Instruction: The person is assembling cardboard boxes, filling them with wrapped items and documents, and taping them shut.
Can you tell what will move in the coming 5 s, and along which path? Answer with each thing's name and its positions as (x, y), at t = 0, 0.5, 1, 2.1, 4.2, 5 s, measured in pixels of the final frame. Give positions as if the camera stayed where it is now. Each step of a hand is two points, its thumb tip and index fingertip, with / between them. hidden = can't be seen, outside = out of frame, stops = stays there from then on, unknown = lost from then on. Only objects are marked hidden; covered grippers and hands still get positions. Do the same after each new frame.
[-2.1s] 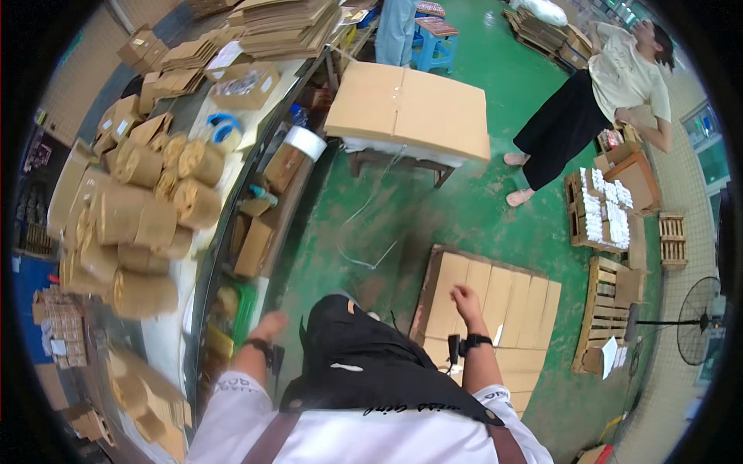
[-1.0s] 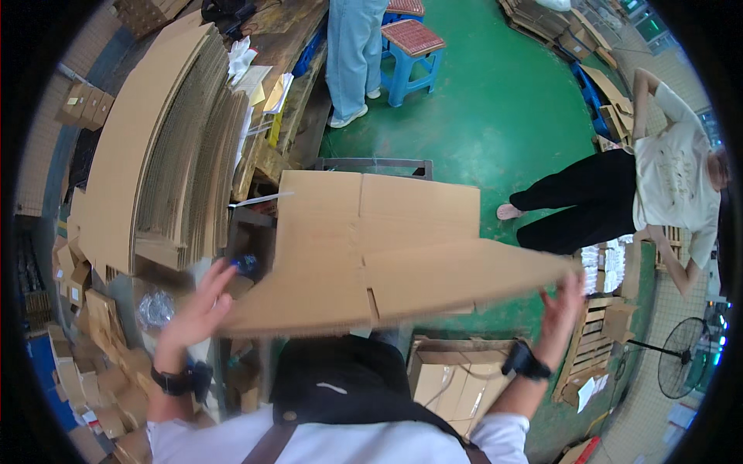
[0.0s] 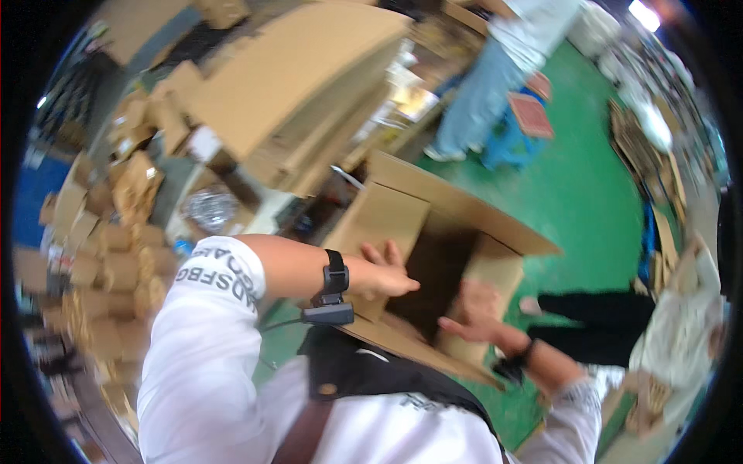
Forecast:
large cardboard box: (430, 267) (442, 272) (445, 264) (427, 257) (436, 259) (436, 259)
blue tape dispenser: (183, 247) (183, 247) (183, 247) (183, 247) (476, 293) (465, 282)
left hand: (416, 282)/(385, 244) (350, 330)/(356, 308) (365, 333)/(392, 278) (372, 219)/(366, 198) (449, 255)/(453, 262) (441, 254)/(439, 258)
right hand: (443, 323)/(467, 283) (459, 349)/(461, 314) (469, 341)/(460, 319) (489, 292)/(494, 270) (488, 310)/(495, 288) (478, 301)/(486, 266)

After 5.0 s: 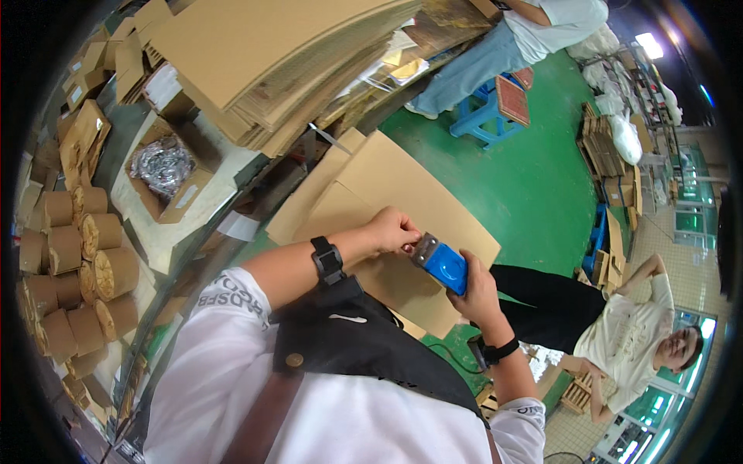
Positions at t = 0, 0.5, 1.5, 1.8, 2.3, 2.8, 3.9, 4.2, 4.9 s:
large cardboard box: (401, 226) (403, 231) (411, 233) (402, 231) (374, 241) stops
blue tape dispenser: (442, 264) (384, 208) (489, 297) (480, 326) (193, 281) (138, 249) stops
flat cardboard sheet: (267, 41) (267, 41) (267, 41) (267, 41) (267, 41) (267, 41) outside (425, 296) (419, 301)
slotted cardboard divider: hidden hidden hidden (125, 70) (125, 70) (125, 70) (128, 76) (83, 95) (506, 200)
left hand: (416, 231)/(413, 234) (330, 170)/(321, 161) (330, 153)/(325, 172) (276, 170)/(296, 173) (261, 287)/(265, 258) (100, 105)/(105, 110) (121, 80)/(113, 88) (78, 92)/(86, 92) (408, 236)/(417, 177)
right hand: (451, 283)/(464, 250) (388, 228)/(412, 203) (466, 294)/(473, 291) (481, 330)/(485, 329) (210, 317)/(224, 292) (115, 135)/(110, 98) (642, 288)/(659, 273) (496, 397)/(490, 387) (400, 273)/(438, 222)

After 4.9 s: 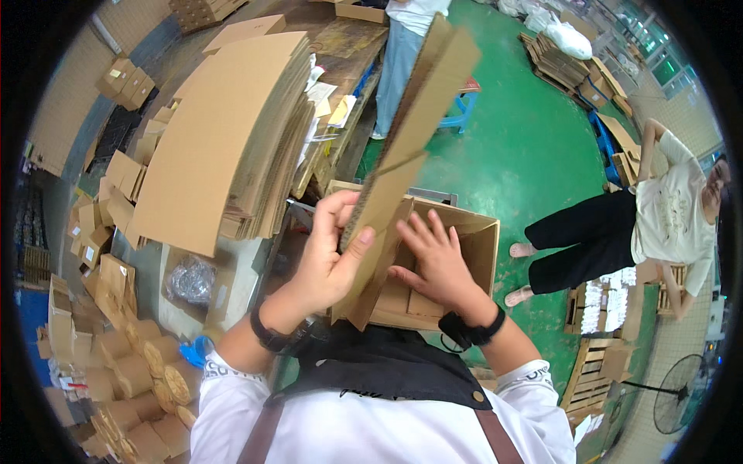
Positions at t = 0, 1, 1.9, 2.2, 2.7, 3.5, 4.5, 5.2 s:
slotted cardboard divider: (401, 168) (411, 256) (393, 274) (411, 257) stops
paper-wrapped cylinder in cardboard sleeve: (149, 447) (149, 447) (149, 447) (149, 447) (149, 447) (159, 386) (344, 236) (344, 236)
paper-wrapped cylinder in cardboard sleeve: (174, 441) (174, 441) (174, 441) (174, 441) (174, 441) (165, 431) (336, 260) (337, 283)
left hand: (365, 238)/(348, 193) (385, 279)/(367, 243) (366, 311)/(362, 296) (221, 376)/(209, 378) (224, 408)/(213, 405) (184, 433)/(168, 437) (339, 304)/(328, 273) (354, 312)/(354, 304)
right hand: (410, 276)/(414, 217) (438, 295)/(437, 240) (410, 295)/(409, 261) (473, 288)/(462, 272) (173, 432)/(163, 427) (154, 372)/(161, 363) (385, 300)/(383, 295) (376, 303)/(378, 305)

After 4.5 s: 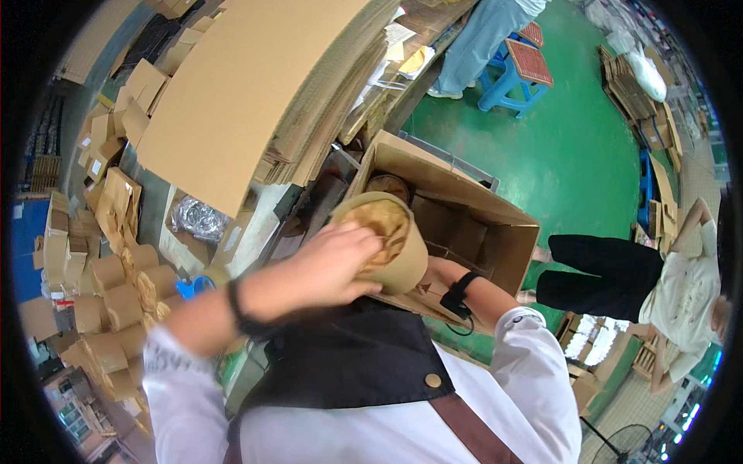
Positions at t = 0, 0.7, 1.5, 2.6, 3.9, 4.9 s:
paper-wrapped cylinder in cardboard sleeve: hidden hidden (116, 310) (442, 219) (431, 229) (431, 229)
paper-wrapped cylinder in cardboard sleeve: hidden hidden (109, 350) (185, 321) (411, 273) (411, 273)
paper-wrapped cylinder in cardboard sleeve: (171, 324) (171, 324) (171, 324) (171, 324) (171, 324) (199, 312)
left hand: (369, 291)/(366, 254) (377, 291)/(377, 278) (116, 340)/(107, 349) (179, 371)/(163, 326) (187, 303)/(175, 302) (215, 325)/(207, 316)
right hand: (406, 277)/(405, 269) (399, 283)/(400, 284) (133, 312)/(124, 306) (421, 233)/(435, 220) (482, 313)/(485, 295) (155, 296)/(157, 273)

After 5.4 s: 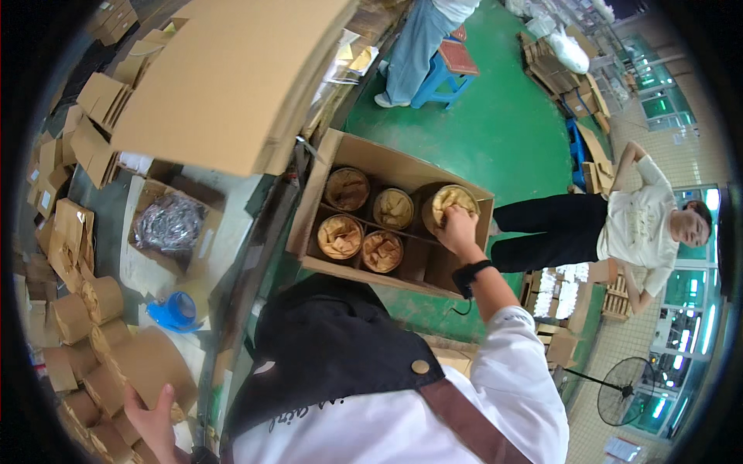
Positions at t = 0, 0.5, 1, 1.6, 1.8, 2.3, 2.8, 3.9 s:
large cardboard box: (392, 218) (392, 218) (389, 233) (398, 218) (394, 221) (336, 194) stops
blue tape dispenser: (175, 312) (175, 312) (175, 312) (175, 312) (175, 312) (167, 319) (149, 353) (149, 353)
paper-wrapped cylinder in cardboard sleeve: (339, 237) (339, 237) (339, 237) (351, 227) (348, 227) hidden hidden hidden
paper-wrapped cylinder in cardboard sleeve: (449, 209) (434, 215) (434, 215) (443, 215) (442, 214) hidden hidden hidden
paper-wrapped cylinder in cardboard sleeve: (151, 371) (423, 239) (440, 251) (432, 253) (430, 254) hidden hidden hidden
small box of shiny bagged parts: (173, 227) (173, 227) (173, 227) (173, 227) (173, 227) (184, 220) (140, 303) (129, 301)
small box of white packets: (155, 132) (155, 132) (155, 132) (155, 132) (155, 132) (155, 132) (152, 138) (174, 227)
left hand: (170, 387)/(147, 370) (427, 272)/(420, 253) (413, 245)/(410, 230) (343, 196)/(328, 204) (315, 227)/(303, 224) (204, 307)/(186, 304) (181, 316)/(164, 306) (197, 260)/(176, 234)
right hand: (438, 225)/(443, 217) (479, 206)/(481, 194) (465, 250)/(473, 252) (479, 242)/(479, 243) (497, 222)/(503, 209) (209, 203)/(208, 185) (144, 187)/(146, 175) (218, 262)/(216, 253)

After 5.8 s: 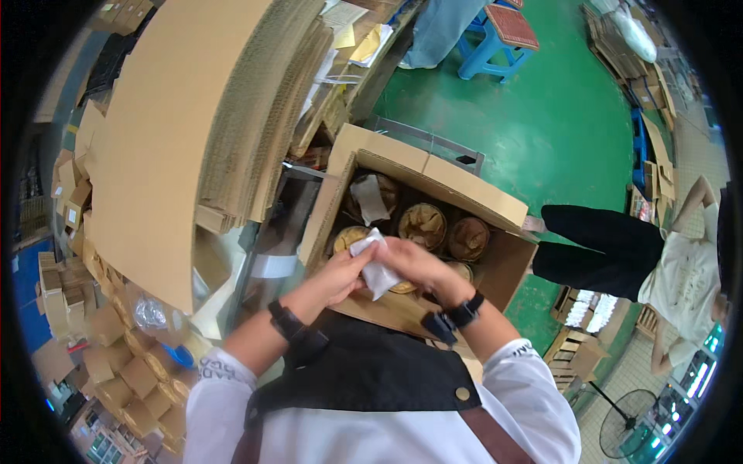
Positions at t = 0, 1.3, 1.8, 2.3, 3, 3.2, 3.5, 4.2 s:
small white packet: (376, 264) hidden (426, 230) stops
small white packet: hidden (163, 239) (164, 283) (470, 245) stops
small white packet: hidden (174, 241) (171, 271) (344, 312) (365, 245) hidden hidden hidden
left hand: (374, 246)/(381, 251) (190, 257)/(165, 228) (187, 283)/(168, 264) (344, 308)/(349, 284) (244, 301)/(251, 294) (187, 288)/(174, 274) (202, 287)/(184, 269) (220, 288)/(204, 271)
right hand: (375, 238)/(375, 241) (192, 233)/(171, 210) (194, 289)/(189, 252) (463, 243)/(475, 236) (369, 253)/(377, 230) (260, 316)/(261, 310) (167, 250)/(158, 229) (174, 260)/(166, 225)

